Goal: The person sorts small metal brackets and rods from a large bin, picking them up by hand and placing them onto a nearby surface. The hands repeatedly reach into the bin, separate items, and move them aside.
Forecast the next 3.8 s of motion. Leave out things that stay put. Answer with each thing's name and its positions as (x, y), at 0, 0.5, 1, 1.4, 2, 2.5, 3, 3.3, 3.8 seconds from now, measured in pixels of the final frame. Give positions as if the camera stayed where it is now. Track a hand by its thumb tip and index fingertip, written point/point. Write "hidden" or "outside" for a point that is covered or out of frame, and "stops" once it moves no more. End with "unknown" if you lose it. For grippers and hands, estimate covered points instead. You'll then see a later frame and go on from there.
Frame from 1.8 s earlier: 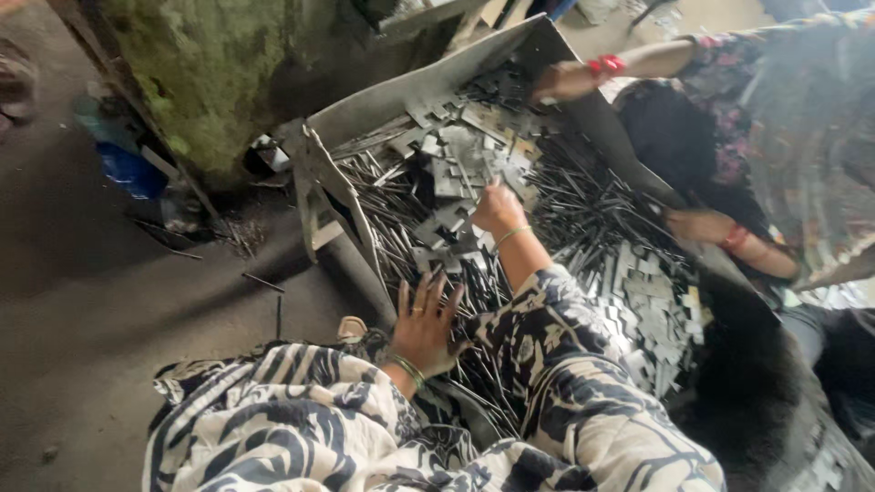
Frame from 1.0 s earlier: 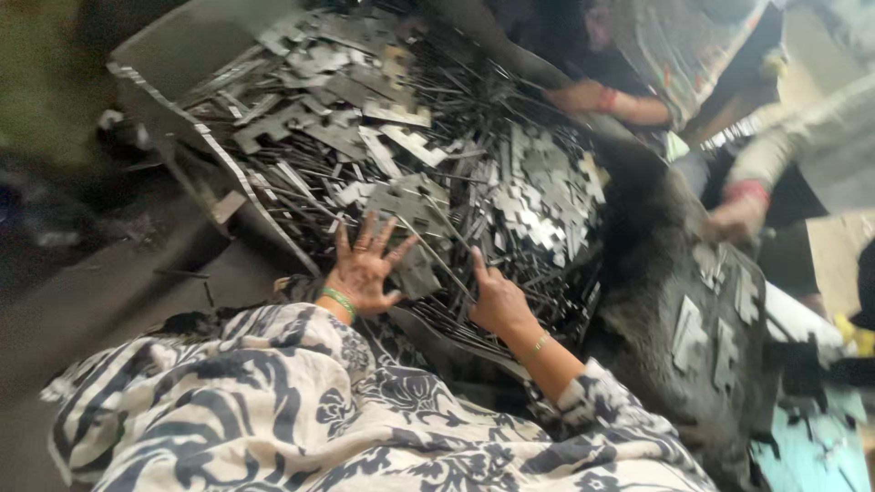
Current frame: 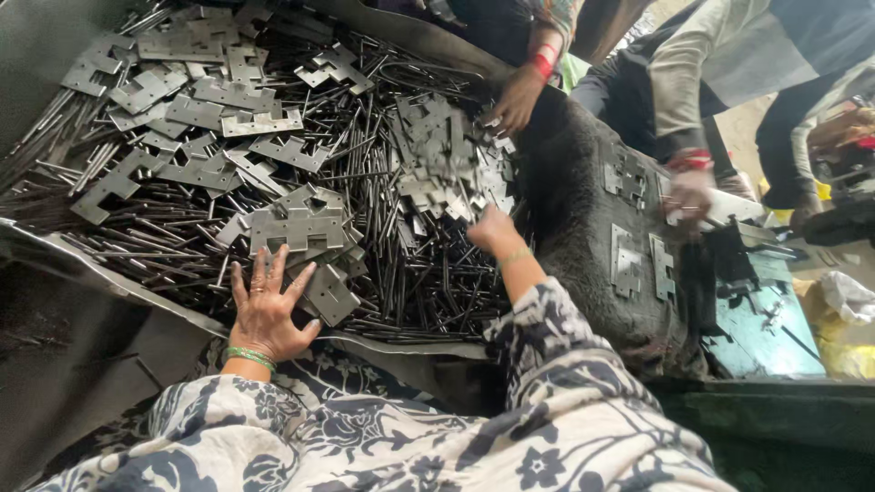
U-shaped metal tongs: (481, 184) (484, 274) (475, 297) (299, 200) (210, 255) stops
notched metal hinge plate: hidden hidden hidden hidden (436, 250) (451, 285) (437, 313) (441, 296) (469, 291)
notched metal hinge plate: hidden hidden hidden hidden (328, 270) (326, 269) (337, 260) (286, 233) (366, 303)
left hand: (319, 324)/(313, 264) (317, 324)/(310, 264) (312, 314)/(312, 266) (316, 298)/(340, 275) (322, 281)/(327, 268) (321, 279)/(328, 270) (322, 271)/(331, 244) (281, 219)/(284, 203) (352, 296)/(364, 289)
right hand: (477, 228)/(491, 213) (505, 319)/(518, 274) (495, 339)/(511, 287) (341, 260)/(362, 199) (437, 265)/(430, 238) (475, 262)/(470, 245) (457, 326)/(433, 300) (450, 293)/(444, 283) (477, 270)/(464, 267)

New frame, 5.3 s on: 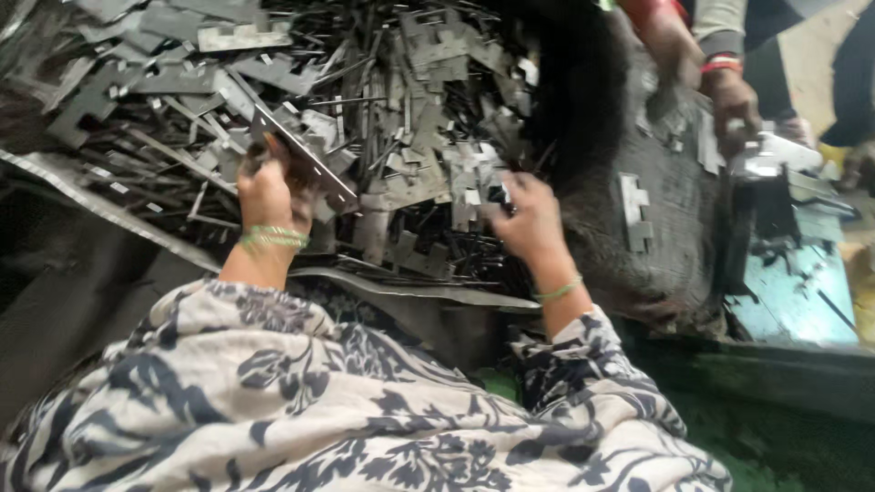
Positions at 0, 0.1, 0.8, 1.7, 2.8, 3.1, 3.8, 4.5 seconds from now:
notched metal hinge plate: (304, 159) (265, 167) (338, 152) (454, 238) (627, 211) stops
notched metal hinge plate: (492, 184) (492, 184) (492, 203) (444, 234) (624, 214) hidden hidden hidden
notched metal hinge plate: hidden hidden hidden hidden (290, 131) (193, 154) (273, 160) (273, 160)
notched metal hinge plate: hidden hidden hidden hidden (397, 192) (401, 191) (554, 196) (426, 223)
notched metal hinge plate: hidden hidden hidden hidden (354, 243) (354, 243) (379, 233) (357, 248)
left hand: (280, 146)/(278, 135) (232, 127)/(253, 122) (335, 158)/(339, 158) (400, 268)/(383, 230) (256, 137)/(262, 128) (83, 139)/(98, 123) (430, 228)/(434, 221) (365, 225)/(387, 220)
right hand: (498, 212)/(510, 179) (456, 229)/(469, 184) (517, 229)/(514, 204) (477, 248)/(463, 223) (427, 234)/(415, 184) (424, 205)/(401, 184) (549, 231)/(571, 197) (434, 256)/(434, 211)

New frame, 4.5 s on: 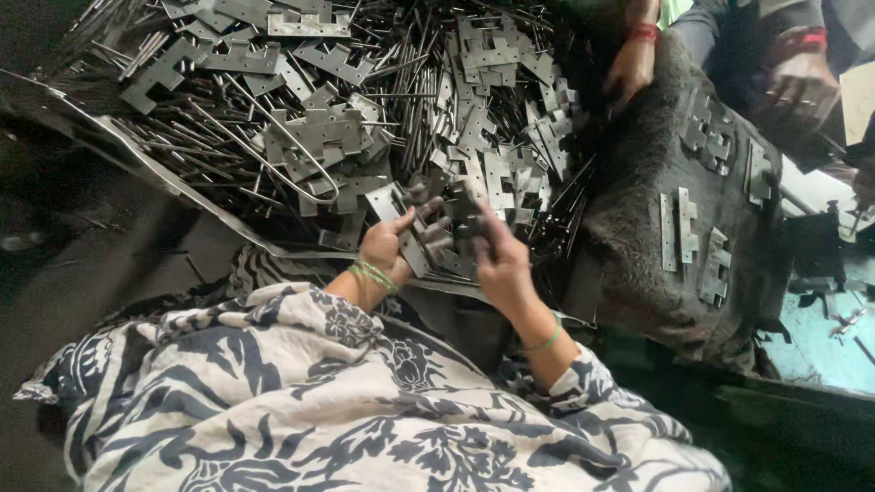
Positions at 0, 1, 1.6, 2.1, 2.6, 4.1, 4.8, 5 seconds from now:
notched metal hinge plate: (472, 212) (733, 226) (677, 217) (677, 217) hidden hidden hidden hidden
notched metal hinge plate: (399, 228) (734, 226) (677, 217) (677, 217) hidden hidden hidden hidden
notched metal hinge plate: hidden hidden (237, 136) (347, 212) (311, 180) (665, 235) hidden hidden
notched metal hinge plate: hidden hidden (504, 168) (515, 185) (512, 223) (665, 235) hidden hidden
notched metal hinge plate: hidden hidden hidden hidden hidden (238, 132) (360, 217) (333, 205)
notched metal hinge plate: hidden hidden hidden hidden hidden (511, 160) (541, 207) (486, 216)
left hand: (405, 208)/(427, 206) (354, 188)/(373, 175) (250, 159)/(217, 85) (363, 226)/(361, 227) (322, 146)/(328, 145) (220, 99)/(249, 91) (352, 217)/(359, 208) (347, 185)/(366, 180)
right hand: (471, 246)/(478, 201) (709, 249)/(736, 221) (499, 223)/(491, 184) (523, 193)/(510, 170) (519, 209)/(518, 183) (478, 212)/(491, 171) (546, 240)/(546, 217) (485, 246)/(488, 213)

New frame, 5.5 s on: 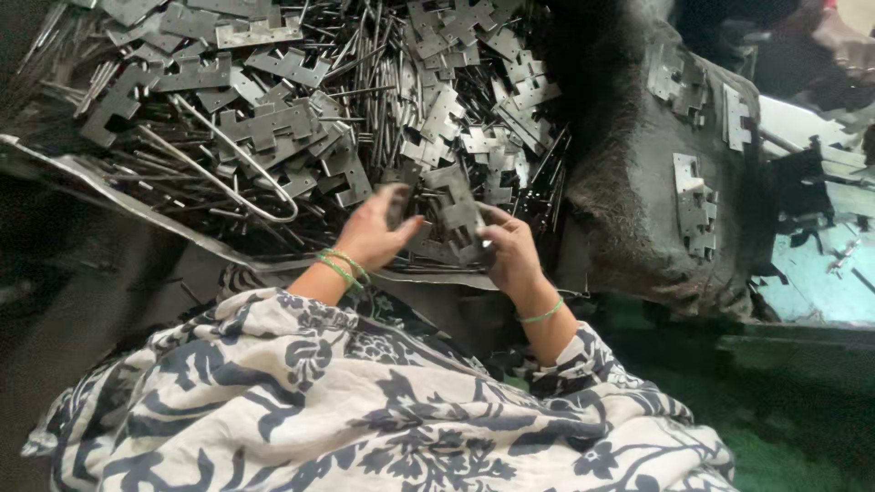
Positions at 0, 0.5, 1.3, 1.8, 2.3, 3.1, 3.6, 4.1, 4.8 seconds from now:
notched metal hinge plate: (454, 212) (660, 164) (630, 181) (630, 181) hidden hidden hidden hidden hidden
notched metal hinge plate: (458, 215) (658, 164) (630, 181) (630, 181) hidden hidden hidden hidden hidden
notched metal hinge plate: (425, 238) (425, 238) (429, 238) (485, 228) (443, 211) (649, 178) (638, 186) stops
notched metal hinge plate: hidden hidden (375, 239) (383, 250) (343, 231) (649, 178) (638, 186) stops
notched metal hinge plate: hidden hidden hidden hidden hidden (286, 134) (256, 138) (325, 178) (339, 208)
notched metal hinge plate: hidden hidden hidden hidden hidden hidden (505, 141) (516, 173) (450, 187)
left hand: (412, 225)/(401, 194) (339, 171)/(345, 158) (371, 246)/(377, 232) (376, 249)/(381, 247) (359, 202)/(377, 193) (313, 180)/(283, 144) (258, 168)/(260, 153) (342, 200)/(347, 172) (344, 181)/(354, 169)
right hand: (479, 232)/(470, 201) (640, 188)/(651, 164) (457, 239)/(458, 230) (510, 205)/(515, 193) (449, 216)/(451, 174) (641, 197)/(661, 167) (480, 168)/(502, 146) (514, 193)/(519, 155) (462, 218)/(458, 183)

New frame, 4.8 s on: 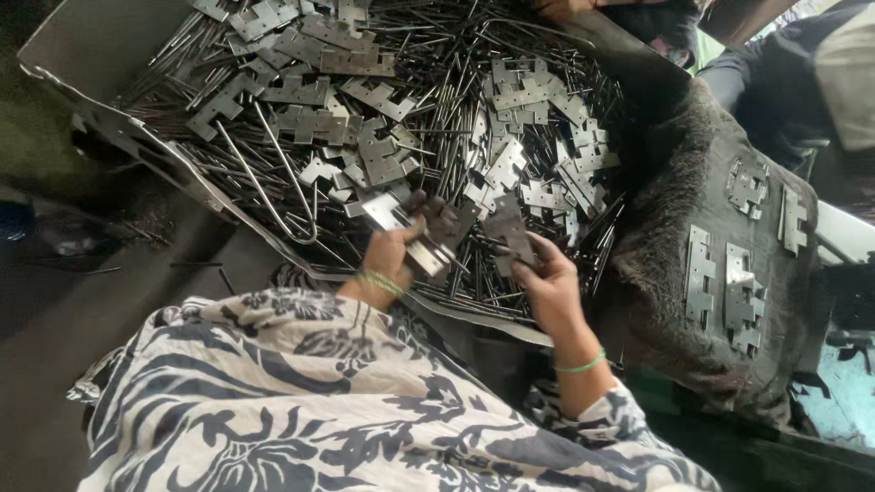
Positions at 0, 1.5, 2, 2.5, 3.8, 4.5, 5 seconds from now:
notched metal hinge plate: (406, 232) (706, 273) hidden hidden hidden hidden hidden
notched metal hinge plate: (511, 235) (706, 273) hidden hidden hidden hidden hidden
notched metal hinge plate: (442, 247) (442, 247) (463, 236) (545, 230) (722, 244) (701, 265) (701, 265)
notched metal hinge plate: hidden (382, 156) (392, 176) (433, 214) (723, 244) (701, 265) (701, 265)
notched metal hinge plate: hidden hidden hidden hidden hidden (370, 169) (424, 212)
notched metal hinge plate: hidden hidden hidden hidden hidden (538, 225) (609, 248)
left hand: (417, 209)/(428, 201) (370, 197)/(355, 157) (407, 197)/(410, 175) (415, 209)/(428, 200) (354, 219)/(361, 207) (332, 147)/(341, 143) (409, 216)/(417, 192)
right hand: (516, 266)/(519, 233) (444, 242)/(455, 194) (478, 238)/(480, 218) (586, 231)/(576, 225) (695, 278)/(725, 242) (532, 231)/(527, 220) (639, 226)/(601, 203)

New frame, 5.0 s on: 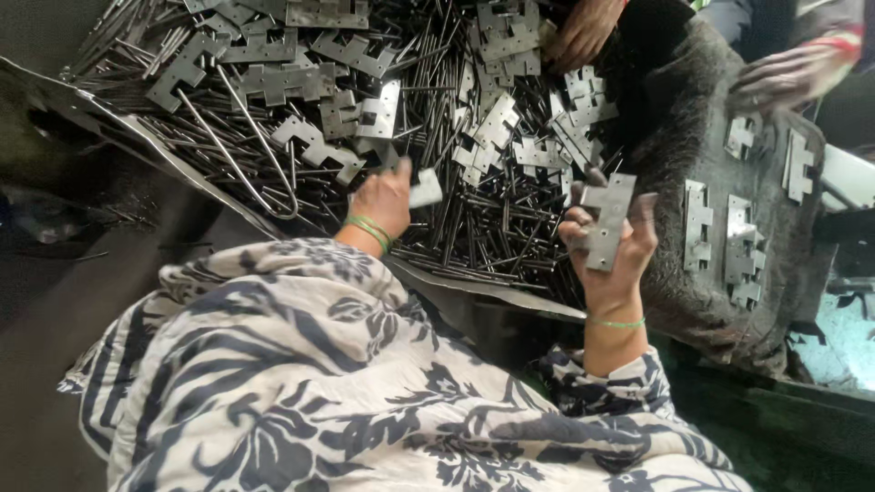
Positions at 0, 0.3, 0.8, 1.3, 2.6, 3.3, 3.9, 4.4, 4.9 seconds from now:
notched metal hinge plate: (414, 187) (400, 177) (447, 226) (562, 220) (700, 222) hidden hidden hidden hidden
notched metal hinge plate: (606, 221) (549, 231) (450, 232) (562, 220) (700, 222) hidden hidden hidden hidden
notched metal hinge plate: (317, 148) (317, 148) (317, 148) (317, 148) (403, 158) (435, 215) (427, 214) (588, 192) (700, 209)
notched metal hinge plate: hidden hidden hidden hidden (527, 147) (516, 226) (458, 232) (578, 193) (691, 210)
left hand: (399, 191)/(406, 166) (432, 203)/(437, 193) (457, 202)/(466, 210) (353, 182)/(348, 167) (399, 177)/(409, 165) (407, 228)/(419, 210) (433, 201)/(444, 201) (397, 192)/(399, 156) (414, 192)/(423, 185)
right hand: (637, 199)/(598, 175) (541, 226)/(542, 202) (466, 266)/(460, 218) (578, 253)/(573, 220) (525, 179)/(514, 145) (539, 231)/(542, 203) (473, 242)/(474, 233) (592, 225)/(590, 210) (661, 221)/(678, 204)

